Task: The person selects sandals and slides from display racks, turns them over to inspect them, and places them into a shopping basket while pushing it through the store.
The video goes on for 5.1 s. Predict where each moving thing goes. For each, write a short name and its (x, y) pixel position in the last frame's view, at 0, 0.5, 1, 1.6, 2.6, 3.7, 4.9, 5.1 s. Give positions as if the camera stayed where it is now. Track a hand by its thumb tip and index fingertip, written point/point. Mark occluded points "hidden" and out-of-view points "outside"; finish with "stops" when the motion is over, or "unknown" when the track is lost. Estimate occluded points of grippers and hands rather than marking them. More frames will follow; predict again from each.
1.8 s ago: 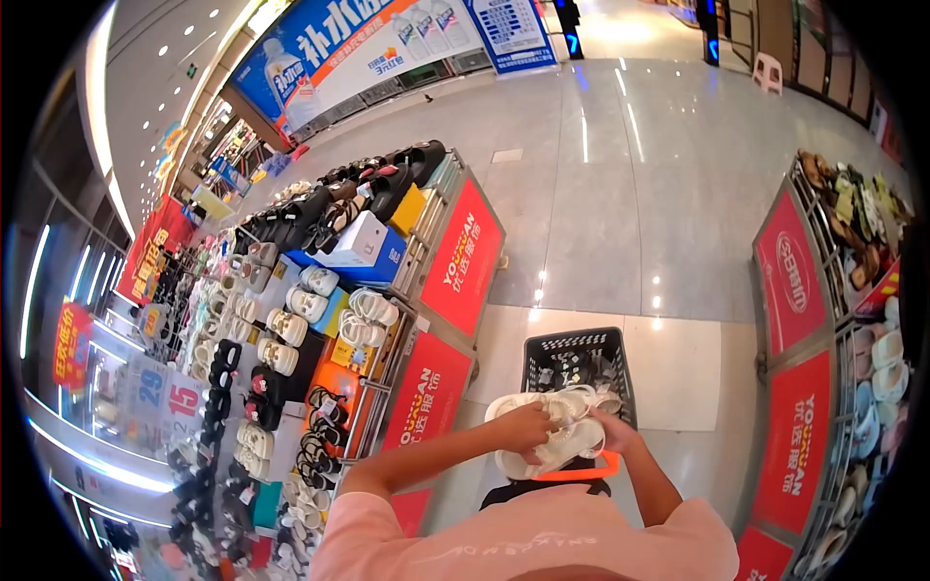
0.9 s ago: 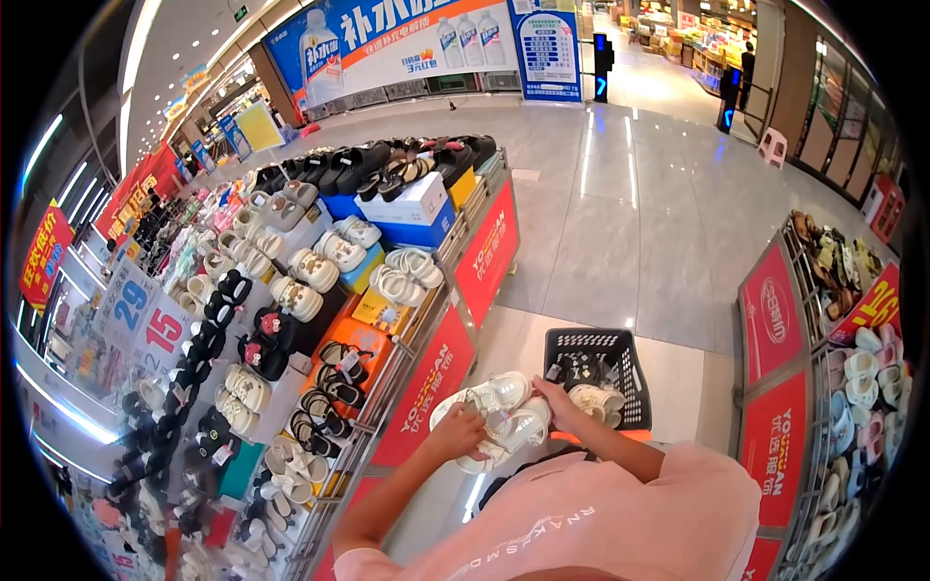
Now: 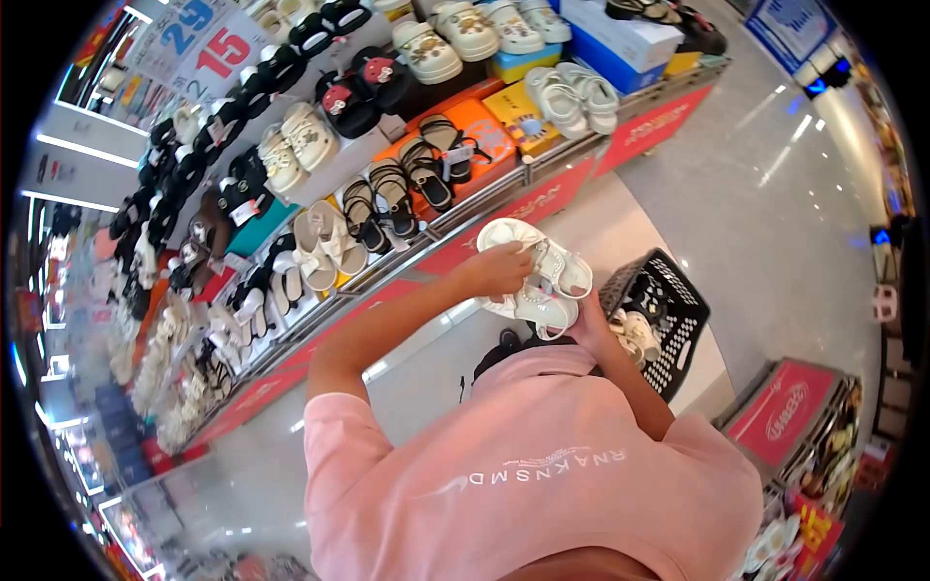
pair of white strappy sandals: (536, 280) (533, 132) (506, 109) (500, 117) (515, 126) stops
black shopping basket with orange handle: (654, 322) (654, 322) (654, 322) (654, 322) (650, 320) (706, 246) (750, 165) (753, 153)
left hand: (497, 297)/(506, 283) (496, 123)/(501, 121) (474, 104)/(481, 104) (485, 118)/(491, 115) (635, 406)/(649, 391) (707, 279)/(708, 276) (765, 180)/(761, 175) (771, 165)/(767, 161)
right hand: (573, 288)/(571, 282) (555, 148)/(554, 153) (521, 118)/(527, 130) (606, 246)/(613, 251) (660, 409)/(666, 407) (724, 306)/(727, 309) (777, 199)/(776, 203) (779, 183)/(775, 181)

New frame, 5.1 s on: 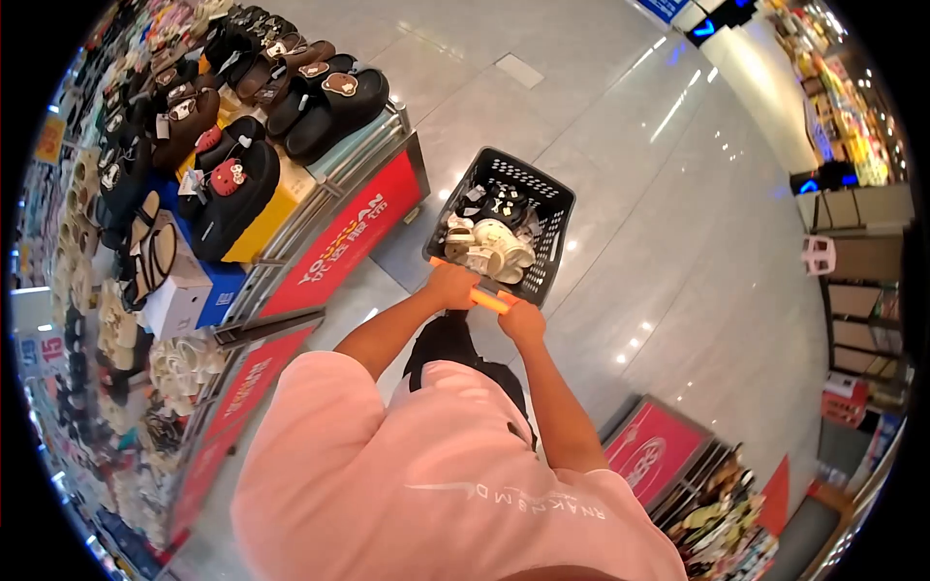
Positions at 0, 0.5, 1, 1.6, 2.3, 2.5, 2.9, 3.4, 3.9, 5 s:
black shopping basket with orange handle: (501, 229) (525, 160) (510, 108) (460, 75) (433, 58) stops
left hand: (473, 298)/(468, 290) (523, 218)/(514, 212) (539, 150)/(530, 149) (374, 85)/(354, 87) (350, 94)/(323, 82) (323, 64)/(298, 80) (310, 81)/(300, 96) (314, 77)/(305, 93) (312, 72)/(304, 89) (314, 82)/(301, 93)
right hand: (504, 311)/(506, 301) (556, 222)/(562, 222) (568, 139)/(570, 140) (520, 78)/(523, 76) (475, 43)/(469, 42) (392, 49)/(387, 55) (357, 89)/(358, 91) (360, 82)/(359, 79) (330, 62)/(310, 58) (318, 84)/(296, 79)

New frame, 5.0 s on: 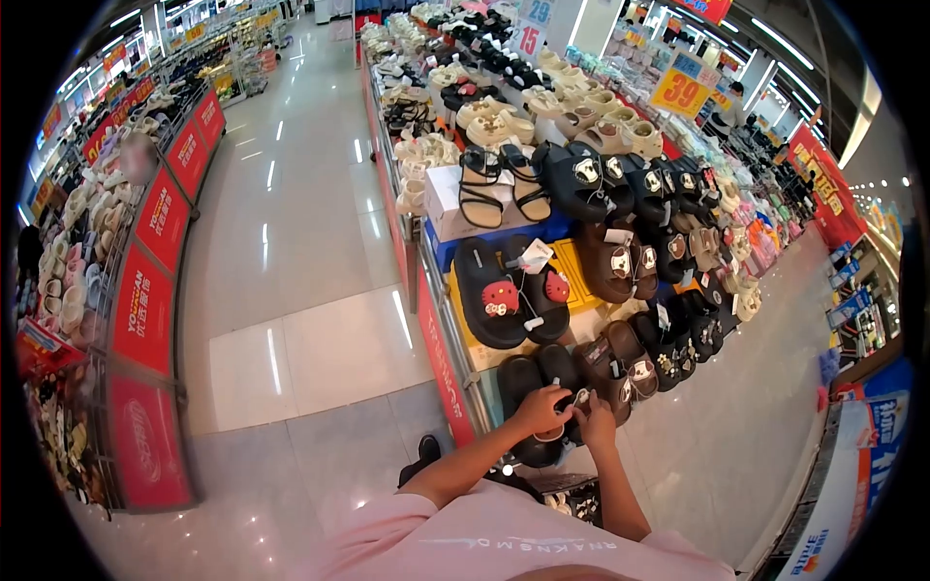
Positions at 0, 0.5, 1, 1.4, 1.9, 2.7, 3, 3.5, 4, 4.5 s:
pair of black slides with bear faces: (545, 402) (545, 404) (477, 468) (461, 494) (421, 484) (407, 445) (428, 446) (392, 448) (387, 463) (494, 477)
left hand: (571, 408)/(569, 392) (581, 419)/(560, 405) (470, 471)/(493, 464) (445, 526)/(469, 515) (371, 534)/(401, 529) (399, 497)/(371, 485) (419, 502)/(389, 487) (376, 494)/(369, 466) (372, 490)/(360, 473) (477, 508)/(470, 484)
right hand: (575, 410)/(595, 389) (598, 415)/(597, 405) (548, 438)/(545, 403) (546, 441)/(522, 424) (501, 436)/(487, 412) (416, 477)/(406, 457) (414, 494)/(408, 463) (404, 483)/(402, 428) (405, 496)/(384, 462) (503, 488)/(505, 460)

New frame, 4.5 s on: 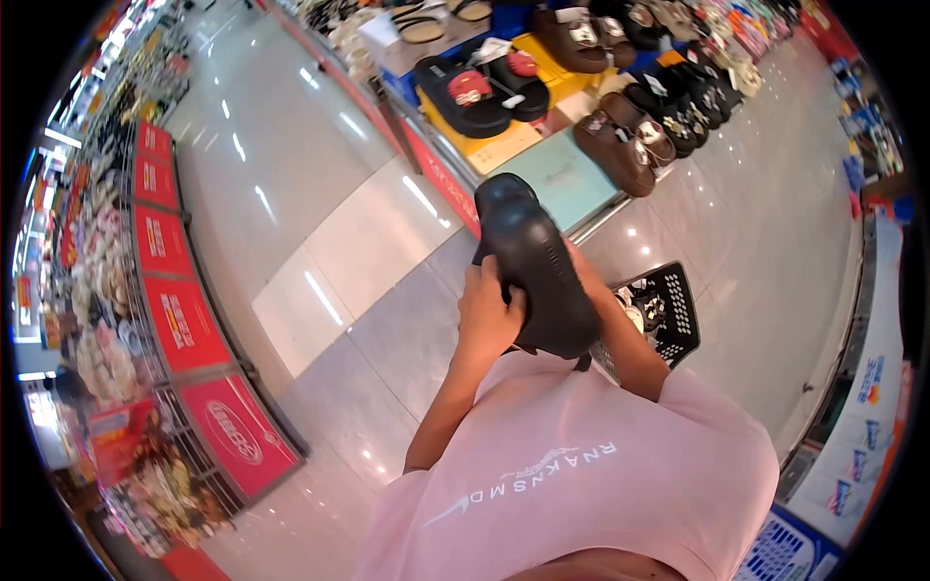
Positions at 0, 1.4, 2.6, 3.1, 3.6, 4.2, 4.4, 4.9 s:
black shopping basket with orange handle: (652, 315) (664, 330) (686, 315) (711, 294) (739, 270) (759, 232) (763, 220) (777, 199)
pair of black slides with bear faces: (535, 267) (665, 317) (713, 268) stops
left hand: (517, 289)/(501, 264) (692, 323)/(684, 317) (679, 348)/(680, 338) (710, 329)/(704, 321) (742, 294)/(736, 290) (768, 253)/(762, 248) (774, 243)/(768, 238) (788, 219)/(783, 216)
right hand: (538, 260)/(531, 232) (661, 375)/(660, 378) (678, 358)/(671, 366) (713, 335)/(705, 347) (749, 300)/(741, 310) (769, 260)/(764, 272) (774, 250)/(770, 261) (788, 226)/(786, 235)

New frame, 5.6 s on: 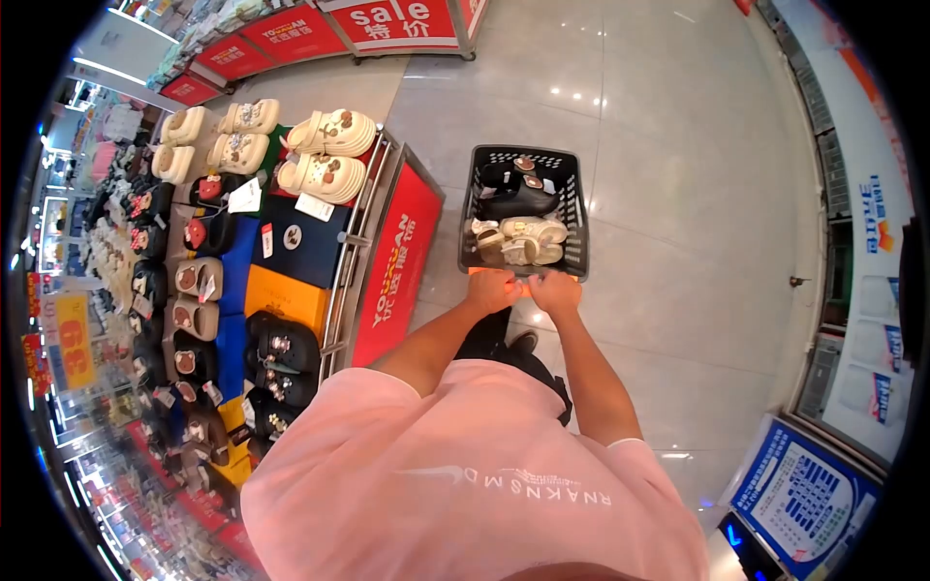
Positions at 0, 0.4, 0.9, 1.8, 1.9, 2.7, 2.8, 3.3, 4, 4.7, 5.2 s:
black shopping basket with orange handle: (525, 212) (500, 165) (504, 112) (477, 71) (471, 75) (417, 81) stops
left hand: (519, 284)/(509, 285) (518, 221)/(506, 224) (520, 148)/(511, 157) (528, 80)/(526, 94) (526, 80)/(524, 93) (327, 163)/(320, 181) (325, 163)/(312, 178) (301, 151)/(283, 162) (314, 146)/(307, 130) (303, 192)/(306, 206) (300, 192)/(297, 196)
right hand: (535, 278)/(544, 286) (533, 214)/(545, 223) (533, 144)/(543, 154) (532, 74)/(541, 78) (528, 72)/(536, 77) (372, 93)/(372, 92) (338, 112)/(333, 108) (340, 124)/(331, 116) (310, 111)/(302, 105) (278, 123)/(285, 125) (281, 136)/(281, 134)

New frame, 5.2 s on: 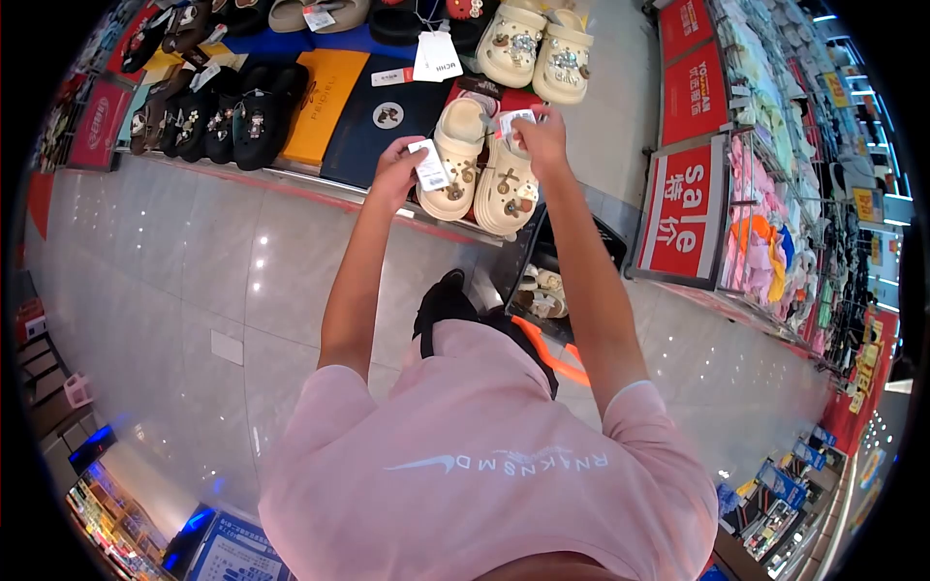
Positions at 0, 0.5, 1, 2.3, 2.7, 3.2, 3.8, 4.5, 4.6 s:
pair of cream clogs with brown charms: (484, 164) (486, 166) (482, 165) (490, 179) (506, 203) (518, 256) (564, 255) (568, 269) (569, 264)
left hand: (424, 149)/(424, 139) (445, 164)/(434, 146) (434, 131)/(432, 126) (455, 159)/(443, 143) (432, 192)/(430, 164) (477, 242)/(500, 217) (492, 235)/(501, 206) (505, 347)/(492, 198) (529, 314)/(567, 237)
right hand: (512, 119)/(522, 112) (508, 180)/(508, 177) (537, 154)/(541, 158) (541, 173)/(543, 172) (580, 203)/(554, 191) (581, 283)/(602, 244) (577, 295)/(614, 247) (621, 281)/(588, 258) (607, 292)/(596, 254)

